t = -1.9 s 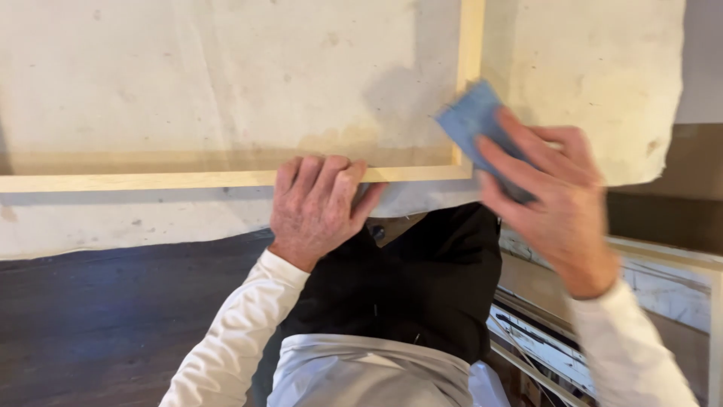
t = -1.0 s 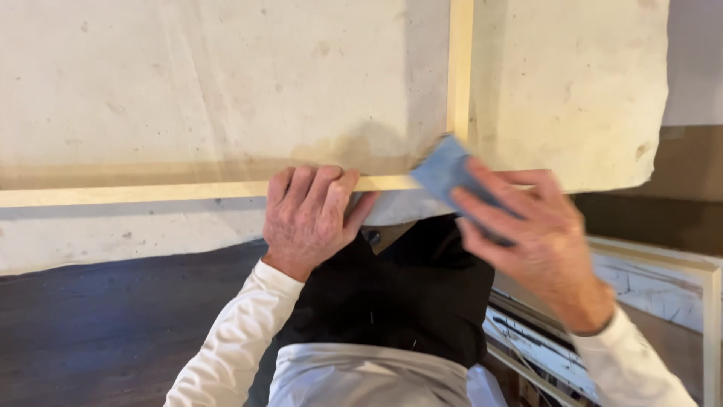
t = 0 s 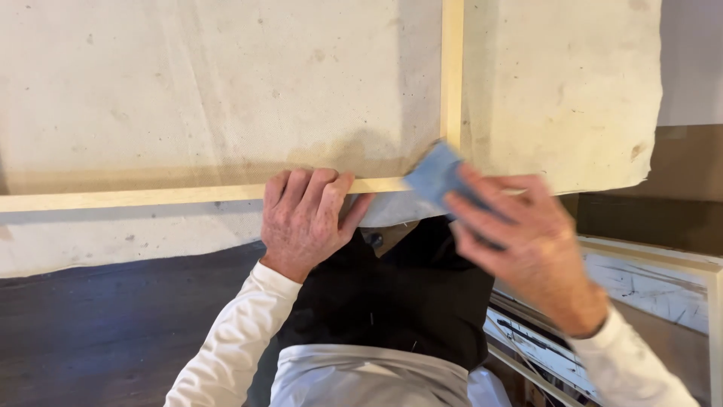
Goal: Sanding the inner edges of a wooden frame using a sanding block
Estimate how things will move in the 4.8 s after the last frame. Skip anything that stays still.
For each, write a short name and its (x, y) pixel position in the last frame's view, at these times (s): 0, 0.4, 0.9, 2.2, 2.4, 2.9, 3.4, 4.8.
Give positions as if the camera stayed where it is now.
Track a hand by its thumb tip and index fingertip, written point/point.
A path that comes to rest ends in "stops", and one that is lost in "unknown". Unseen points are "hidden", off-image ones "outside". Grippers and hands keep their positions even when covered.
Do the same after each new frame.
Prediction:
blue sanding block: (465, 203) (484, 179) (439, 196) (490, 146) (445, 198) (464, 172) (513, 287) (525, 319)
light rectangular wooden frame: (361, 185) (363, 187) (359, 189) (365, 180) (363, 181) (369, 181) (383, 173) (378, 175)
left hand: (373, 193)/(347, 180) (372, 190)/(347, 180) (373, 193)/(348, 181) (375, 192)/(349, 180) (373, 191)/(348, 176) (379, 188)/(355, 173) (371, 177)/(379, 175) (471, 199)/(472, 182)
right hand: (452, 219)/(445, 195) (467, 197)/(463, 175) (442, 203)/(430, 190) (470, 178)/(465, 153) (437, 204)/(429, 190) (472, 199)/(458, 182) (511, 317)/(504, 285) (515, 331)/(517, 312)

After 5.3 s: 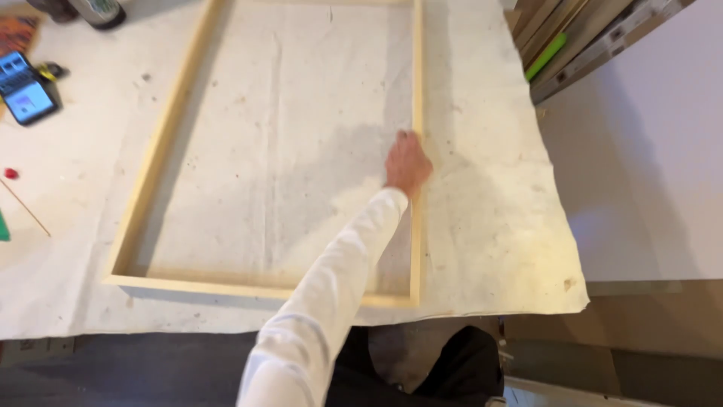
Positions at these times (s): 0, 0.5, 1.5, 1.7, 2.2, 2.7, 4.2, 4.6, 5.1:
blue sanding block: outside outside outside outside outside (467, 324) (449, 313) (465, 318) (460, 295)
light rectangular wooden frame: (416, 158) (336, 267) (388, 295) (391, 291) (380, 289) (397, 291) stops
left hand: (417, 158)/(415, 148) (282, 281)/(301, 271) (432, 313)/(468, 309) (441, 311)/(458, 310) (428, 315)/(440, 307) (399, 294)/(396, 277) stops

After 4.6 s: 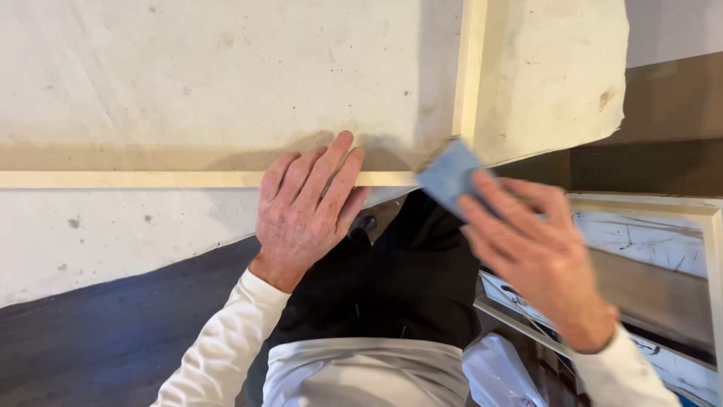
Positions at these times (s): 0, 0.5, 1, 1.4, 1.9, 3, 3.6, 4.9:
blue sanding block: (477, 201) (464, 164) (489, 194) (493, 165) (456, 204) (485, 194) (478, 199) (479, 196)
right hand: (463, 219)/(461, 195) (456, 195)/(451, 179) (468, 207)/(474, 184) (466, 194)/(475, 167) (451, 216)/(447, 199) (473, 213)/(474, 187) (480, 215)/(472, 191) (485, 205)/(472, 189)

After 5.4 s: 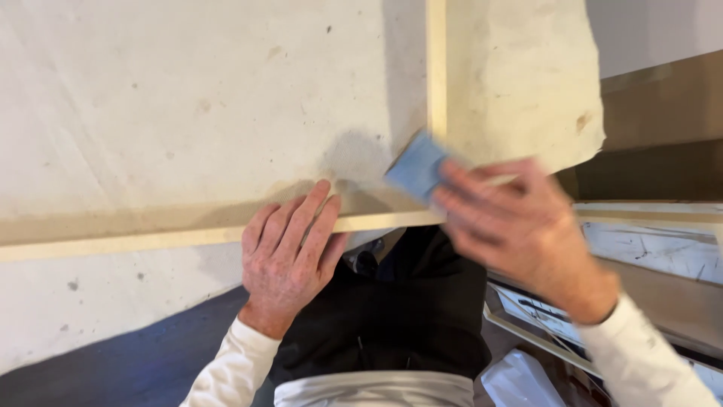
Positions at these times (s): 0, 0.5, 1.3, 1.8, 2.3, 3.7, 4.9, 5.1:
blue sanding block: (446, 187) (471, 217) (431, 207) (467, 317) (489, 334) (491, 349) (248, 366) (238, 361)
light rectangular wooden frame: (345, 224) (342, 224) (344, 226) (338, 230) (315, 238) (292, 225) (57, 256) (57, 256)
left hand: (347, 228)/(336, 202) (345, 229)/(336, 202) (348, 229)/(336, 204) (342, 230)/(333, 198) (385, 247)/(389, 227) (418, 253)/(441, 227) outside/(147, 371) outside/(127, 383)
right hand: (457, 220)/(441, 204) (472, 233)/(453, 231) (446, 226)/(429, 216) (472, 336)/(467, 317) (481, 346)/(485, 324) (487, 376)/(497, 353) outside outside

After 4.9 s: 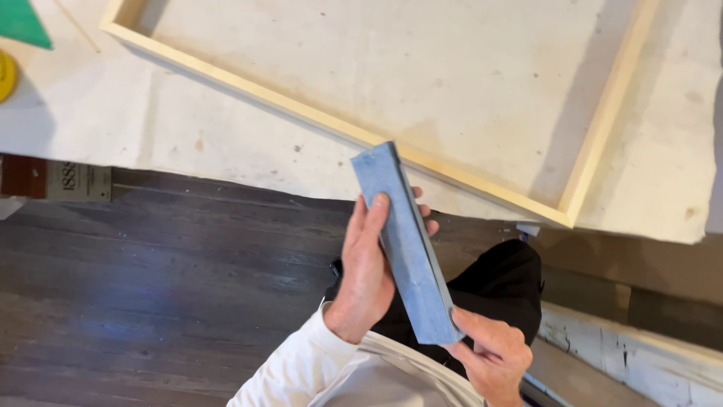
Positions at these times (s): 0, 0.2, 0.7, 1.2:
blue sanding block: (407, 243) (403, 236) (451, 56) (463, 65)
left hand: (380, 195)/(400, 185) (375, 189)/(398, 180) (441, 13)/(434, 18) (464, 13)/outside
right hand: (439, 336)/(461, 309) (438, 326)/(462, 304) (520, 300)/(544, 253) (574, 326)/(552, 258)

